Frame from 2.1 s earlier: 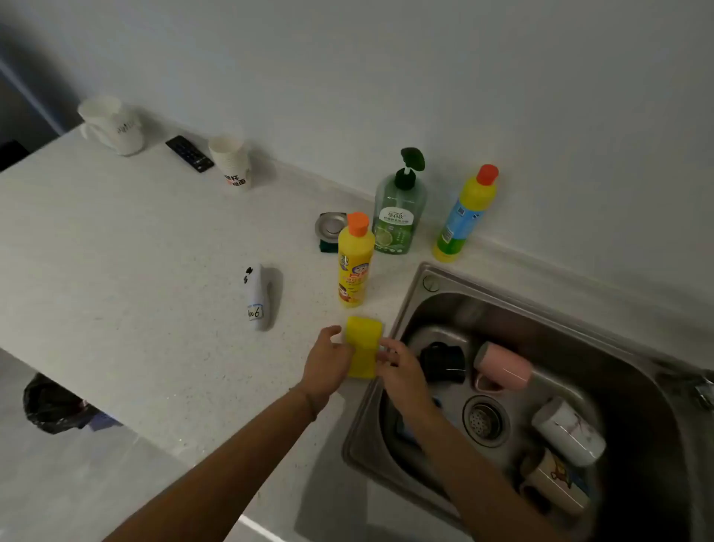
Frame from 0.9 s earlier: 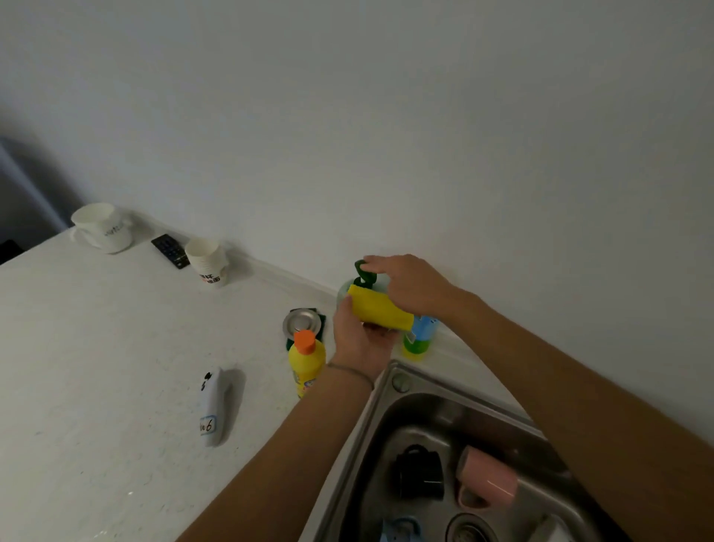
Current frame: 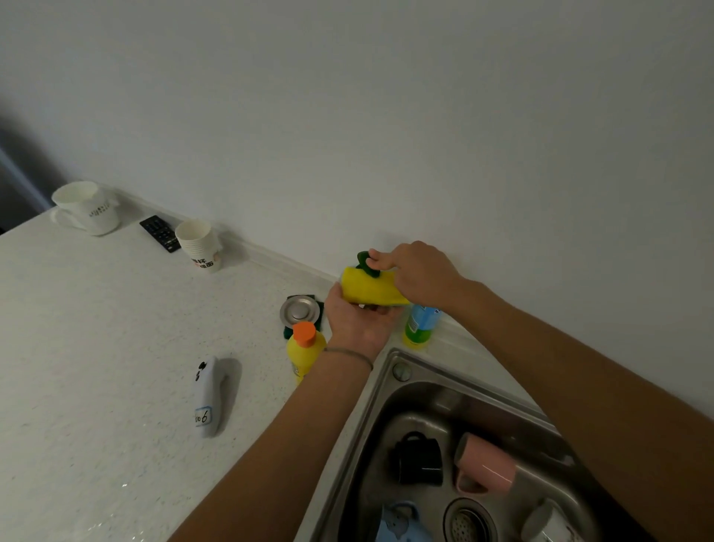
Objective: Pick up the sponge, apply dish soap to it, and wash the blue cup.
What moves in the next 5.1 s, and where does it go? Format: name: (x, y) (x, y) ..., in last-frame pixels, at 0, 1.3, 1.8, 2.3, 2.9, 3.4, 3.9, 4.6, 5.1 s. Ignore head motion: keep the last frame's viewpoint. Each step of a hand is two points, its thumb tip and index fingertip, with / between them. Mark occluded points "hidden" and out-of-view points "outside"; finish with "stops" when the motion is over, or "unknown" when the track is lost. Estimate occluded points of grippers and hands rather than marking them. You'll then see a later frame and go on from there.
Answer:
yellow and green sponge: (373, 288) (469, 539) outside outside outside hidden hidden hidden outside
light blue mug: (402, 527) (402, 527) (400, 523) (397, 527) (432, 515) (445, 508) (441, 535) (459, 513) (460, 516)
left hand: (348, 275)/(378, 271) (428, 491)/(431, 501) outside/(393, 497) (438, 537)/(401, 502) (464, 530)/(447, 505) outside/(452, 495) outside/(480, 539) (481, 538)/(463, 505) outside/(469, 511)
right hand: (403, 267)/(367, 256) (486, 507)/(460, 506) outside outside outside outside outside outside outside

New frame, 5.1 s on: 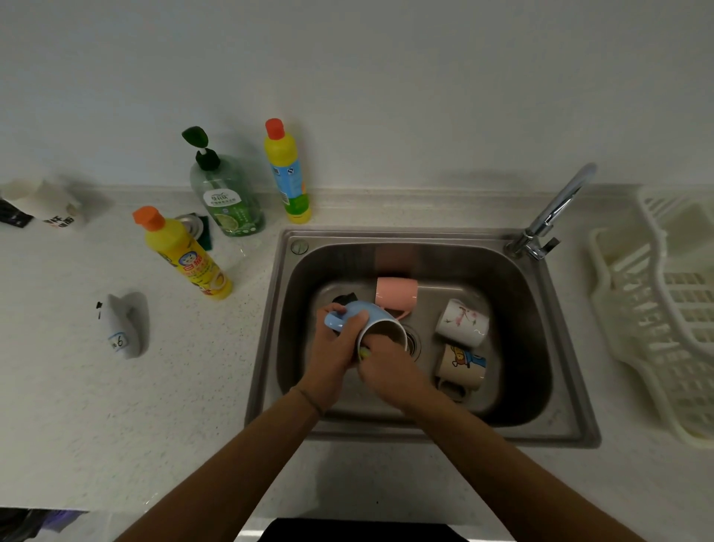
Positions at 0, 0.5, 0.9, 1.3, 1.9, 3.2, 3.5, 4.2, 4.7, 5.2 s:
light blue mug: (371, 327) (362, 329) (367, 330) (368, 331) (363, 335) (360, 316) (360, 310) (363, 306) (351, 310) (357, 308)
left hand: (362, 314)/(348, 304) (352, 315)/(339, 303) (355, 316)/(342, 305) (357, 321)/(343, 309) (355, 325)/(337, 312) (367, 317)/(341, 283) (368, 307)/(340, 274) (363, 303)/(345, 287) (358, 309)/(336, 276) (364, 305)/(343, 275)
right hand: (358, 357)/(353, 333) (361, 372)/(350, 337) (356, 358)/(352, 340) (358, 356)/(353, 350) (354, 363)/(349, 337) (357, 355)/(349, 324) (355, 344)/(348, 318) (349, 333)/(353, 336) (359, 347)/(341, 316) (356, 337)/(348, 327)

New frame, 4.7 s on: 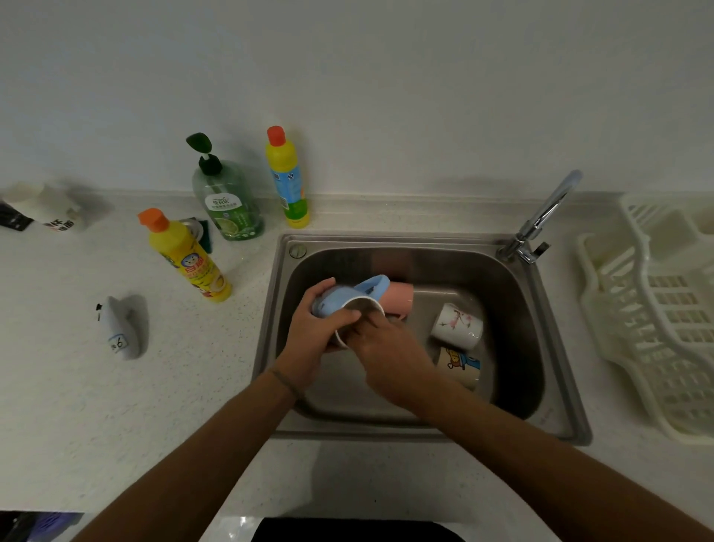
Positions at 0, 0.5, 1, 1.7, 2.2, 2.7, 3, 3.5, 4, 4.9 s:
light blue mug: (350, 310) (356, 308) (361, 321) (352, 311) (356, 311) (350, 306) (349, 312) (354, 319) (355, 316) (356, 322)
left hand: (357, 310)/(335, 278) (363, 306)/(342, 276) (368, 311)/(358, 290) (365, 308)/(339, 280) (361, 300)/(347, 279) (358, 300)/(331, 281) (354, 306)/(335, 283) (356, 311)/(343, 290) (358, 310)/(332, 299) (359, 320)/(342, 297)
right hand: (358, 346)/(340, 316) (355, 336)/(347, 327) (351, 357)/(345, 333) (349, 346)/(343, 330) (347, 342)/(339, 319) (341, 334)/(335, 318) (343, 342)/(335, 322) (348, 346)/(338, 327) (342, 344)/(337, 333) (348, 351)/(340, 327)

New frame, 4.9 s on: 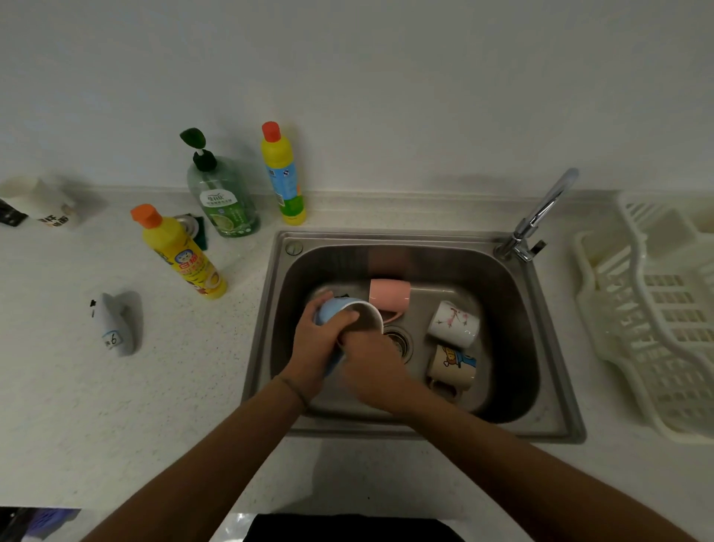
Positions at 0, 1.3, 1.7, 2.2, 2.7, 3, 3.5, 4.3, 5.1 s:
light blue mug: (350, 320) (346, 322) (334, 326) (341, 320) (343, 319) (345, 317) (348, 327) (347, 316) (337, 316)
left hand: (354, 317)/(337, 295) (358, 328)/(311, 312) (346, 324)/(314, 303) (346, 324)/(319, 302) (349, 315)/(323, 297) (349, 313)/(323, 297) (353, 316)/(337, 298) (349, 314)/(332, 291) (336, 306)/(324, 291)
right hand: (342, 348)/(334, 324) (338, 356)/(329, 333) (335, 360)/(320, 337) (342, 359)/(329, 322) (344, 353)/(333, 326) (342, 352)/(330, 322) (350, 358)/(334, 331) (346, 349)/(335, 318) (340, 350)/(324, 328)

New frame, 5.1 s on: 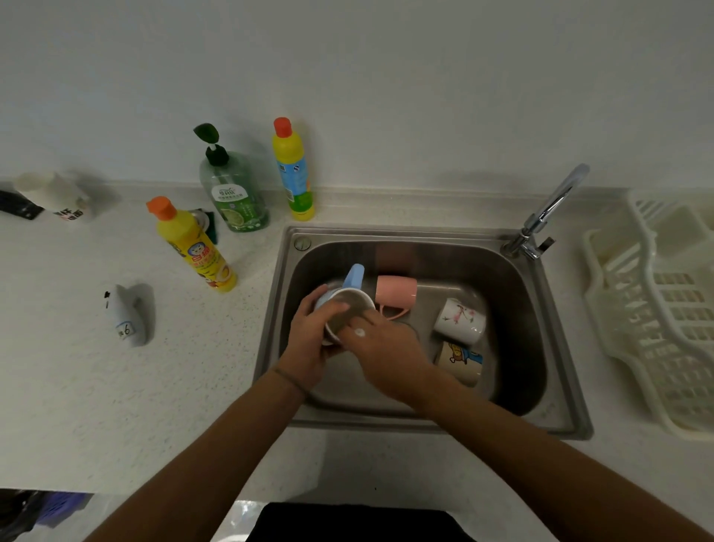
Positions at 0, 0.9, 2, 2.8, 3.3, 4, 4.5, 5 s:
yellow and green sponge: hidden hidden (375, 344) (364, 287) (350, 303) (347, 303) (352, 298) (382, 261)
light blue mug: (346, 310) (354, 302) (350, 331) (344, 310) (352, 286) (358, 277) (357, 293) (366, 299)
left hand: (345, 299)/(333, 285) (356, 295)/(341, 287) (342, 365)/(348, 322) (342, 279)/(361, 289) (328, 262)/(361, 269) (336, 265)/(375, 274) (344, 262)/(371, 270) (347, 270)/(379, 276)
right hand: (349, 342)/(334, 320) (340, 326)/(335, 315) (359, 352)/(354, 337) (354, 318)/(355, 272) (347, 314)/(352, 263) (347, 312)/(348, 263) (351, 309)/(352, 260) (384, 269)/(390, 228)

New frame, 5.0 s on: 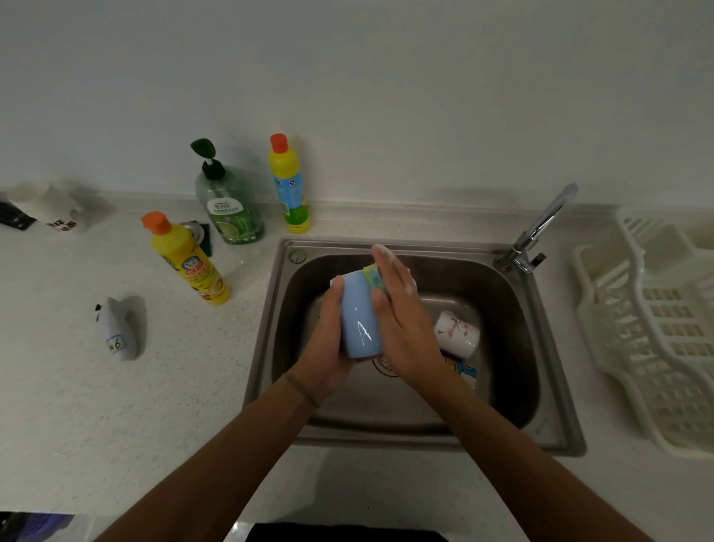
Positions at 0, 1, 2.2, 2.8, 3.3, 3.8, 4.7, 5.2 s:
yellow and green sponge: (375, 278) (365, 291) (355, 300) (372, 283) (384, 274) (357, 307) (361, 302) (376, 308)
right hand: (377, 286)/(383, 246) (366, 300)/(364, 261) (356, 313)/(351, 271) (373, 293)/(380, 254) (380, 280)/(381, 249) (357, 318)/(358, 276) (362, 313)/(369, 273) (344, 322)/(376, 272)

